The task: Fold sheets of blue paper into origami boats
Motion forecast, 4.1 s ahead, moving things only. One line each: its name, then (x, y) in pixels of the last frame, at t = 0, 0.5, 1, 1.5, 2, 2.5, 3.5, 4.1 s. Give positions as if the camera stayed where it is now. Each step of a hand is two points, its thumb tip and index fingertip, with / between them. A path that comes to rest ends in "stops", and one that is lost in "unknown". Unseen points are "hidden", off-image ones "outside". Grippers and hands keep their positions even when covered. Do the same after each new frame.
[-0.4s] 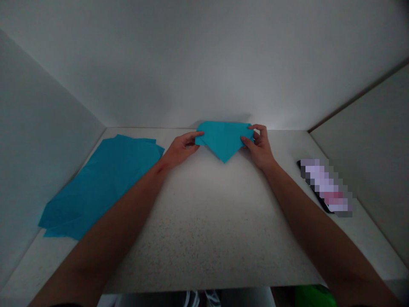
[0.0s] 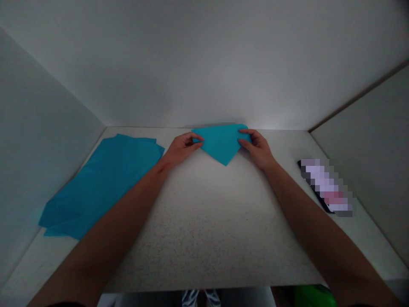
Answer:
blue paper origami boat: (222, 142) (212, 140) (212, 141) (219, 142) (222, 148) (221, 134) (218, 132) (217, 134)
left hand: (203, 144)/(202, 140) (194, 134)/(185, 125) (195, 133)/(188, 127) (202, 143)/(197, 134) (202, 143)/(200, 139) (202, 139)/(199, 141) (202, 140)/(196, 137) (199, 139)/(196, 137)
right hand: (239, 140)/(240, 133) (239, 146)/(237, 134) (236, 145)/(237, 143) (239, 141)/(242, 132) (245, 138)/(242, 138) stops

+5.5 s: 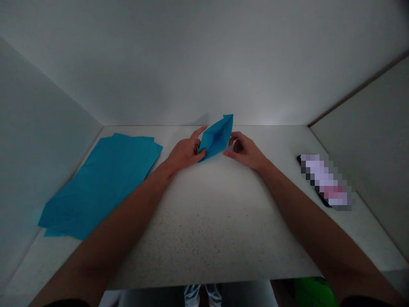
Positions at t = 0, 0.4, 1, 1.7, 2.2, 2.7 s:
blue paper origami boat: (217, 137) (217, 150) (215, 142) (214, 140) (217, 137) (218, 139)
left hand: (204, 151)/(206, 130) (207, 150)/(208, 140) (196, 142)/(200, 137) (206, 145)/(197, 132) (202, 146)/(205, 138) (206, 147)/(206, 137)
right hand: (223, 154)/(226, 139) (225, 152)/(222, 136) (229, 145)/(225, 140) (227, 149)/(226, 144) stops

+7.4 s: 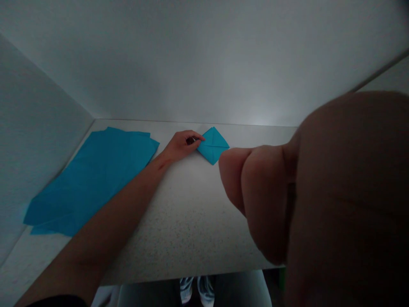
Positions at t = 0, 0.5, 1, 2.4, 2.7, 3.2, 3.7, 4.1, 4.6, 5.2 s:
blue paper origami boat: hidden hidden (212, 142) (218, 148) (214, 134) (224, 145) (219, 144) (213, 140) (212, 145) (213, 136)

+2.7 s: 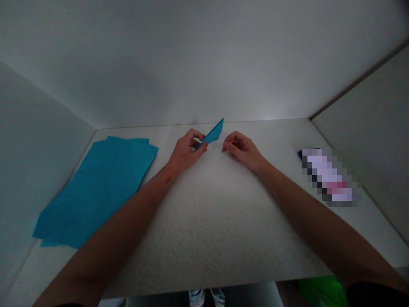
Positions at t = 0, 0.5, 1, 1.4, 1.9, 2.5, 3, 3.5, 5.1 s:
blue paper origami boat: (213, 135) (225, 146) (219, 144) (212, 140) (212, 147) (213, 137) (214, 130) (214, 139) (203, 137)
left hand: (206, 144)/(201, 141) (221, 160)/(214, 157) (211, 154)/(214, 134) (204, 145)/(207, 135) (211, 142)/(209, 138) (197, 128)/(196, 135) (204, 139)/(196, 127) (207, 139)/(204, 145) (154, 115)/(173, 124)
right hand: (223, 144)/(225, 145) (217, 159)/(219, 154) (215, 155)/(222, 148) (224, 143)/(221, 140) (219, 150)/(220, 140) (228, 136)/(231, 142) (231, 135)/(235, 140) (221, 147)/(231, 151) (224, 156)/(221, 155)

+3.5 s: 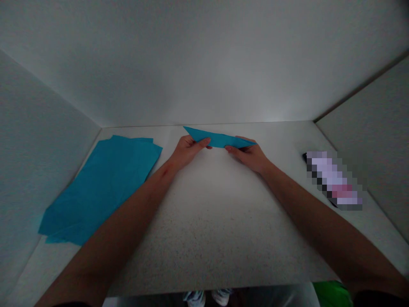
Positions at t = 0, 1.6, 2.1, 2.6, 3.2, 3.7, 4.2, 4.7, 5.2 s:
blue paper origami boat: (218, 140) (206, 138) (282, 136) (286, 140) stops
creased blue paper sheet: (102, 184) (102, 184) (102, 184) (102, 184) (81, 188) outside (219, 187) (217, 150) (227, 133)
left hand: (211, 140)/(208, 145) (160, 115)/(177, 124) (185, 123)/(191, 132) (212, 141)/(208, 151) (216, 154)/(217, 158) unknown
right hand: (225, 148)/(235, 152) (228, 158)/(225, 156) (302, 141)/(301, 140) (137, 162)/(150, 149) (114, 141)/(122, 140) (76, 79)/(123, 74) (248, 138)/(258, 132) (243, 150)/(246, 145) (254, 136)/(259, 142)

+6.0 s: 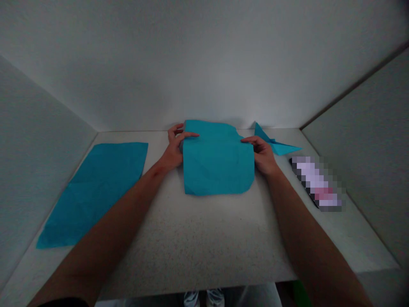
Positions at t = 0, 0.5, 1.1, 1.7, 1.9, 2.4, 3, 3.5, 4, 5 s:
creased blue paper sheet: (217, 159) (215, 165) (211, 151) (216, 141) (217, 147) (212, 156) (214, 164) (214, 164) (212, 163) (216, 152)
left hand: (200, 153)/(194, 138) (198, 150)/(197, 143) (193, 136)/(193, 134) (198, 144)/(194, 135) (195, 140)/(193, 136) (196, 143)/(191, 131) (212, 169)/(210, 159) (210, 171)/(212, 153) (210, 174)/(209, 163) (202, 158)/(206, 148)
right hand: (241, 150)/(243, 144) (238, 151)/(238, 142) (239, 148)/(238, 142) (239, 142)/(239, 143) (242, 141)/(243, 145) (233, 148)/(237, 133) (222, 157)/(217, 159) (218, 170)/(216, 154) (220, 163)/(218, 159) (227, 154)/(229, 149)

